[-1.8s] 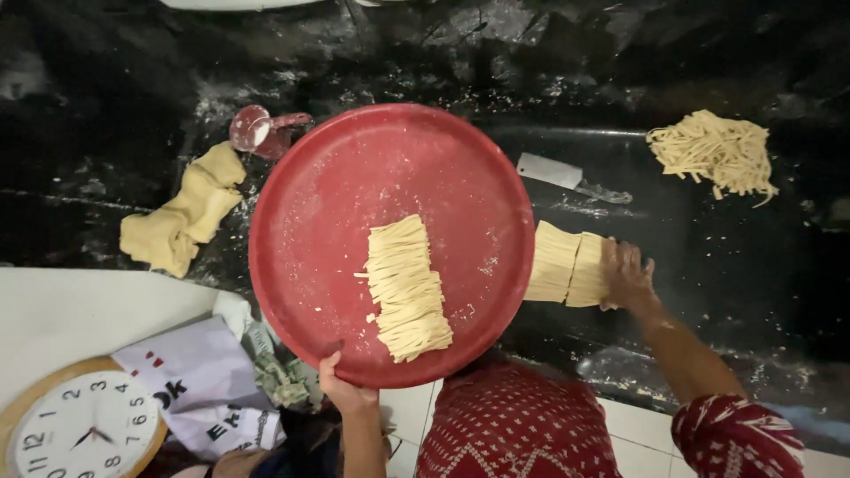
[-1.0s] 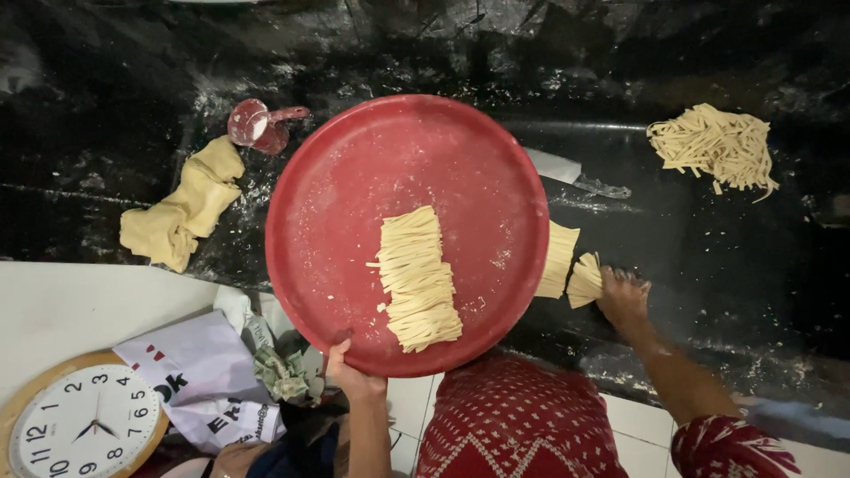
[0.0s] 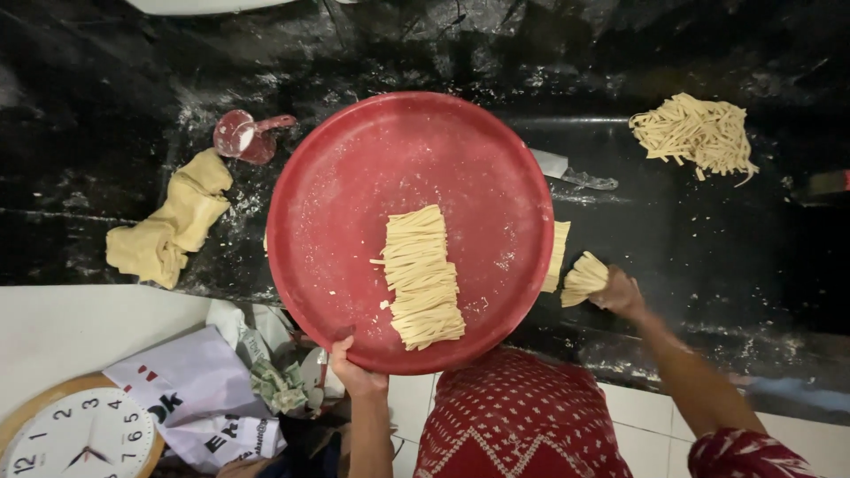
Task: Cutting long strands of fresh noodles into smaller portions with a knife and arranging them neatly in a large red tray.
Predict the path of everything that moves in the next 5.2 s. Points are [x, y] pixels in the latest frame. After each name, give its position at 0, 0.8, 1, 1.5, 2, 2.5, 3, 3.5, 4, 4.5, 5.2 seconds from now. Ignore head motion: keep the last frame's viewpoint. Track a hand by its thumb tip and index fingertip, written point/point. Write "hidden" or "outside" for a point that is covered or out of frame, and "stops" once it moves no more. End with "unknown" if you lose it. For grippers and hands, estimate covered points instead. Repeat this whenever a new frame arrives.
large round red tray: [410, 232] [493, 221] [501, 225] [503, 226] [489, 227] [455, 227] [371, 231] [342, 261] [346, 245] [351, 225] [347, 216]
bundle of cut noodles: [584, 279] [472, 171] [487, 188] [497, 186] [483, 181] [449, 183] [369, 190] [332, 215] [339, 202] [350, 184] [352, 177]
bundle of cut noodles: [558, 255] [558, 255] [558, 255] [558, 255] [558, 255] [558, 255] [558, 255] [534, 251] [532, 263] [529, 275] [537, 281]
left hand: [351, 335]/[342, 312] [407, 316]/[413, 301] [408, 317]/[413, 302] [405, 318]/[410, 303] [390, 321]/[399, 305] [370, 333]/[376, 314] [306, 344]/[309, 317] [294, 373]/[293, 353] [293, 353]/[286, 329] [275, 315]/[278, 293] [269, 295]/[273, 278]
right hand: [591, 297]/[604, 274] [493, 209]/[479, 166] [506, 218]/[493, 172] [509, 207]/[501, 173] [489, 189]/[491, 164] [453, 173]/[462, 157] [546, 140]/[539, 135] [542, 289]/[542, 223] [545, 267]/[550, 245] [545, 282]/[543, 265] [541, 300]/[552, 274]

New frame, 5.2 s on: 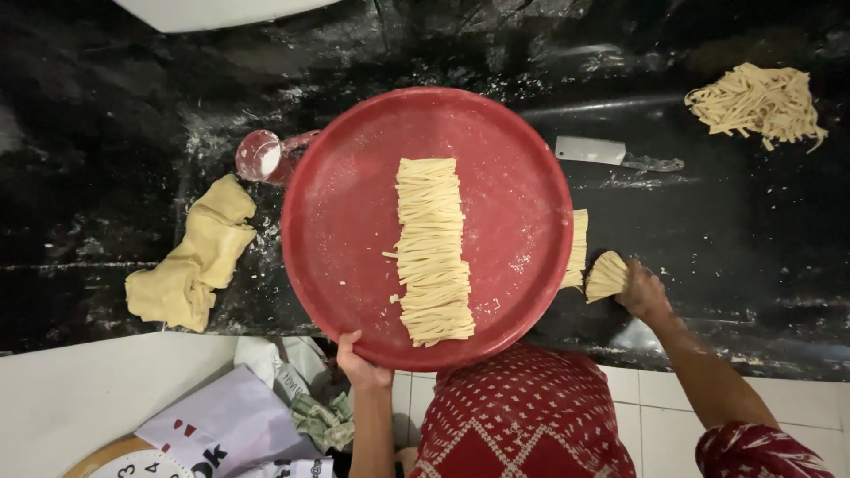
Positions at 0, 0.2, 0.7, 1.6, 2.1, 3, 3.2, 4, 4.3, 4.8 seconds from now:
large round red tray: [426, 228] [425, 231] [423, 235] [479, 233] [483, 245] [487, 245] [488, 248] [470, 245] [382, 246] [333, 265]
bundle of cut noodles: [429, 186] [427, 189] [424, 192] [475, 194] [479, 204] [485, 204] [486, 206] [465, 208] [377, 206] [324, 228]
bundle of cut noodles: [607, 276] [605, 280] [606, 278] [467, 137] [483, 142] [484, 139] [489, 142] [464, 150] [366, 155] [309, 178]
bundle of cut noodles: [578, 247] [578, 247] [578, 247] [578, 247] [578, 247] [578, 247] [578, 247] [578, 247] [578, 247] [558, 246]
left hand: [357, 326]/[351, 306] [359, 326]/[354, 306] [364, 331]/[360, 313] [399, 339]/[404, 321] [393, 340]/[402, 317] [401, 348]/[406, 325] [404, 346]/[407, 323] [389, 347]/[389, 325] [341, 360]/[333, 332] [306, 386]/[294, 365]
right hand: [618, 295]/[625, 266] [616, 298]/[621, 271] [613, 299]/[627, 268] [498, 152]/[486, 111] [493, 160]/[490, 130] [485, 152]/[508, 147] [516, 145]/[508, 149] [499, 129]/[498, 130] [605, 176]/[601, 166] [568, 285]/[560, 213]

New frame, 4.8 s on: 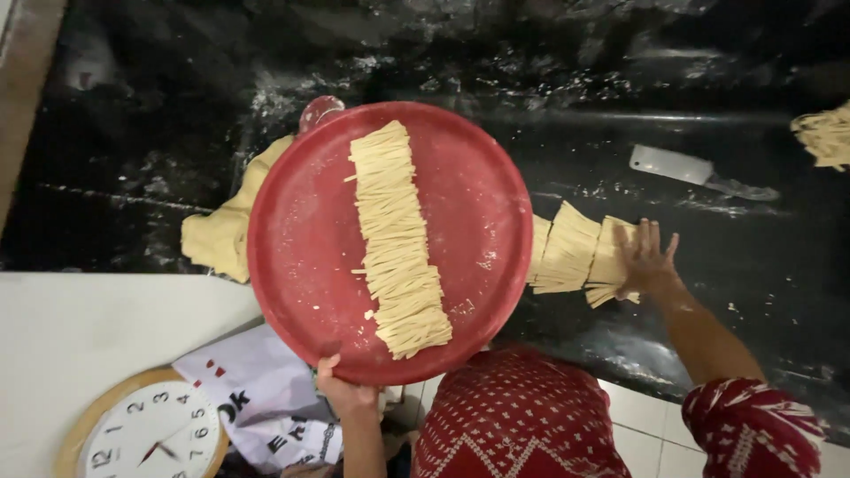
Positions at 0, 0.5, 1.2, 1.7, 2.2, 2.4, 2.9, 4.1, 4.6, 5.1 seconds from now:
large round red tray: [390, 243] [430, 238] [638, 253] [695, 290] [719, 262] [738, 259] [750, 258] stops
bundle of cut noodles: [388, 204] [430, 199] [656, 225] [721, 265] [744, 241] [754, 238] [767, 236] stops
bundle of cut noodles: [381, 151] [425, 147] [687, 177] [750, 225] [782, 203] [792, 199] [800, 198] stops
bundle of cut noodles: [612, 259] [603, 284] [790, 334] outside outside outside outside [636, 267] [654, 275] [648, 275]
left hand: [342, 356]/[333, 333] [371, 346]/[362, 318] [521, 294]/[518, 285] [587, 315]/[589, 301] [622, 288]/[624, 279] [629, 291]/[629, 289] [619, 309]/[605, 301] [493, 358]/[490, 350] [483, 357]/[483, 351] [474, 345]/[476, 336]
right hand: [615, 301]/[621, 225] [624, 299]/[622, 265] [769, 367]/[798, 346] outside outside outside outside [642, 301]/[648, 250] [652, 289]/[660, 248] [661, 269]/[672, 252]

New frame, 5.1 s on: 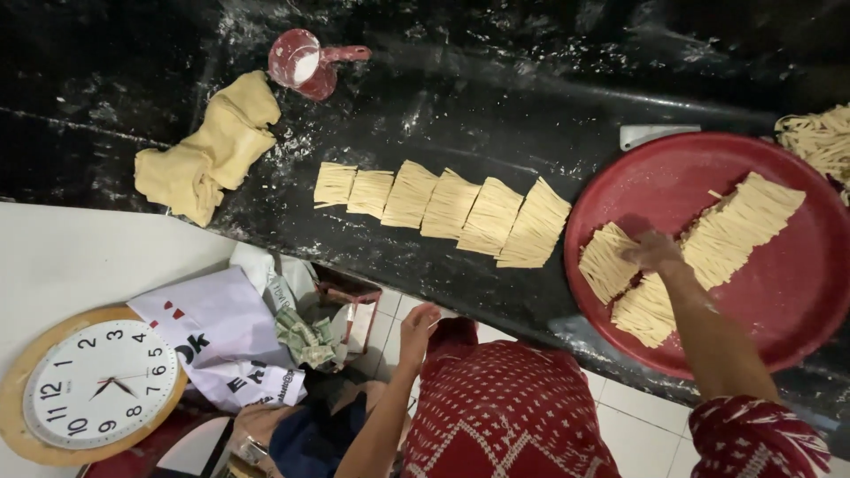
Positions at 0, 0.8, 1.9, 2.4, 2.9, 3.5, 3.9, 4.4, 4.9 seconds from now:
bundle of cut noodles: [534, 226] [526, 233] [548, 244] [641, 215] [651, 207] [642, 201] stops
left hand: [431, 313]/[435, 304] [501, 255]/[501, 274] [544, 257]/[539, 254] [654, 234]/[613, 231] [587, 268]/[573, 261] [479, 227]/[486, 233] [483, 236]/[482, 242] [494, 235]/[488, 242] [493, 233]/[483, 240]
right hand: [621, 257]/[635, 241] [518, 226]/[540, 197] [543, 250]/[558, 238] [646, 224]/[646, 199] [666, 183]/[673, 189] [477, 219]/[491, 200] [481, 237]/[501, 220] [492, 234]/[507, 220] [488, 233]/[506, 218]

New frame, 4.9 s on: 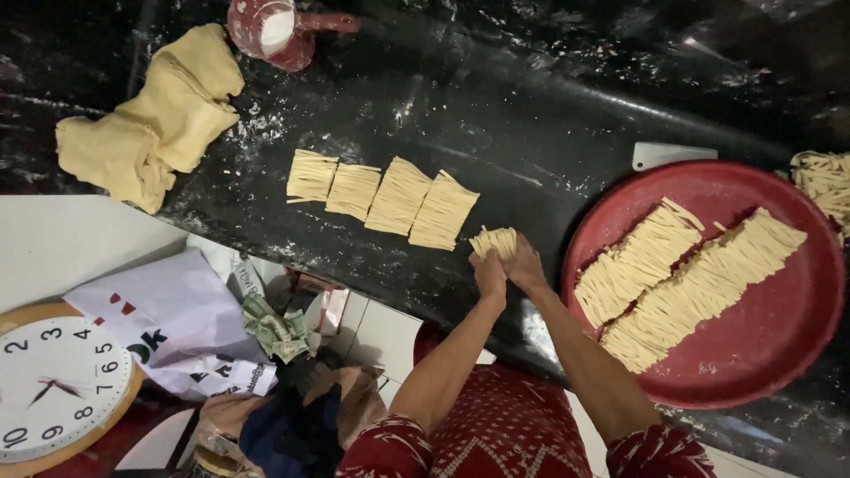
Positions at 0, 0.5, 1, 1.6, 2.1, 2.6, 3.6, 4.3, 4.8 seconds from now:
bundle of cut noodles: [494, 243] [518, 243] [680, 200] [692, 201] stops
bundle of cut noodles: [444, 211] [444, 211] [444, 211] [444, 211] [444, 211] [440, 210] [426, 218] [578, 293] [701, 352]
left hand: [491, 251]/[478, 253] [517, 249]/[502, 248] [672, 213]/[638, 217] [713, 252]/[672, 239] [520, 279]/[511, 268] [416, 235]/[419, 249] [427, 229]/[429, 227] [578, 307]/[559, 297] [704, 371]/[678, 358]
right hand: [489, 257]/[507, 237] [513, 258]/[532, 231] [681, 226]/[694, 193] [700, 210]/[704, 185] [708, 187]/[720, 181] [441, 200]/[461, 174] [422, 235]/[443, 214] [561, 310]/[577, 279] [705, 386]/[713, 340]

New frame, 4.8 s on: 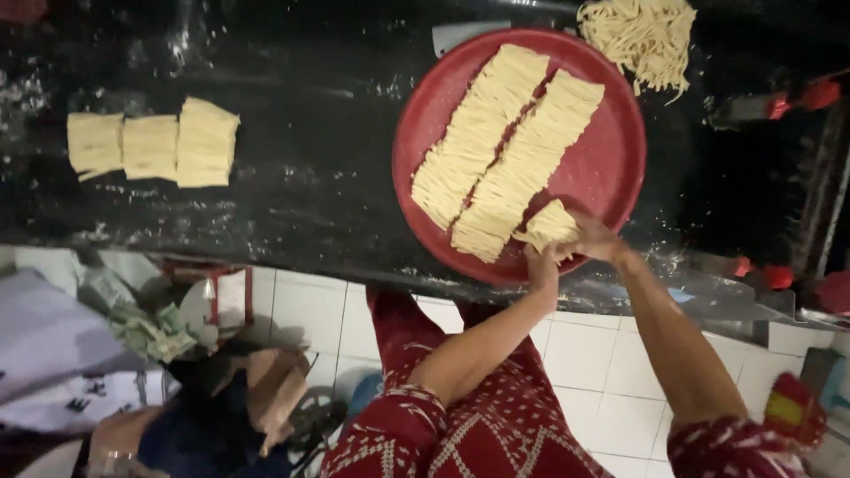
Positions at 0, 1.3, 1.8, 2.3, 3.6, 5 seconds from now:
bundle of cut noodles: [550, 227] [553, 233] [532, 229] stops
bundle of cut noodles: [207, 142] [207, 142] [207, 142] [200, 143] [214, 154] [570, 192]
left hand: [556, 245]/[539, 241] [535, 278]/[545, 255] [224, 206]/[231, 208] [166, 147]/[195, 160] [214, 157]/[232, 170] [572, 230]/[556, 220]
right hand: [554, 255]/[559, 214] [568, 217]/[568, 212] [352, 137]/[358, 113] [210, 135]/[226, 109] [220, 162]/[242, 149] [575, 195]/[571, 170]

